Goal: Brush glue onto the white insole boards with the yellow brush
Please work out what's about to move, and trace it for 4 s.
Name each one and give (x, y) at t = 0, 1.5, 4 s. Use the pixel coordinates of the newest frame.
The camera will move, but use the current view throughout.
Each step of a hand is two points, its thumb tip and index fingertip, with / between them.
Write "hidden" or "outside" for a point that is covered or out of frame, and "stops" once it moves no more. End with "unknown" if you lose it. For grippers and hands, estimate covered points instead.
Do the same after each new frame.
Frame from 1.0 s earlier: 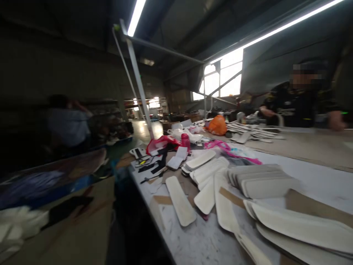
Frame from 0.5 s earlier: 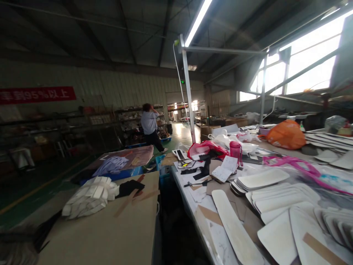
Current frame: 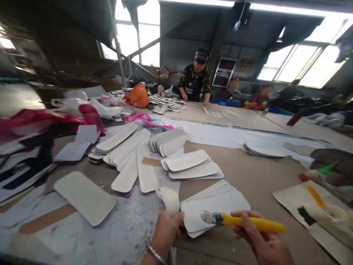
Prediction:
yellow glue brush: (243, 221) (248, 223) (215, 204)
bundle of white fabric strips: (170, 204) (169, 203) (160, 215)
left hand: (182, 210)/(182, 219) (184, 213)/(179, 225) (179, 215)/(175, 218)
right hand: (244, 219)/(238, 216) (249, 226)/(237, 215) (210, 212)/(219, 214)

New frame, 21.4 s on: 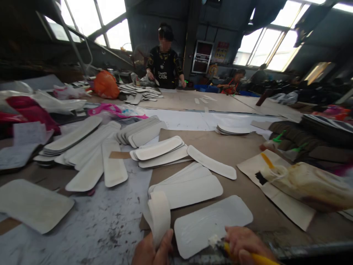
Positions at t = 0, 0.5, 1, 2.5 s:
yellow glue brush: hidden (191, 227) (221, 225) (198, 220)
single white fabric strip: hidden hidden (191, 225) (211, 237)

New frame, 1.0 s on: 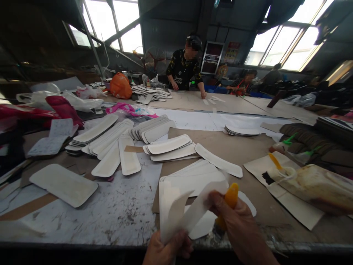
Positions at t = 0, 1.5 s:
yellow glue brush: (226, 208) (204, 210)
single white fabric strip: (200, 206) (216, 225)
right hand: (212, 193)/(209, 200) (203, 214)/(205, 217)

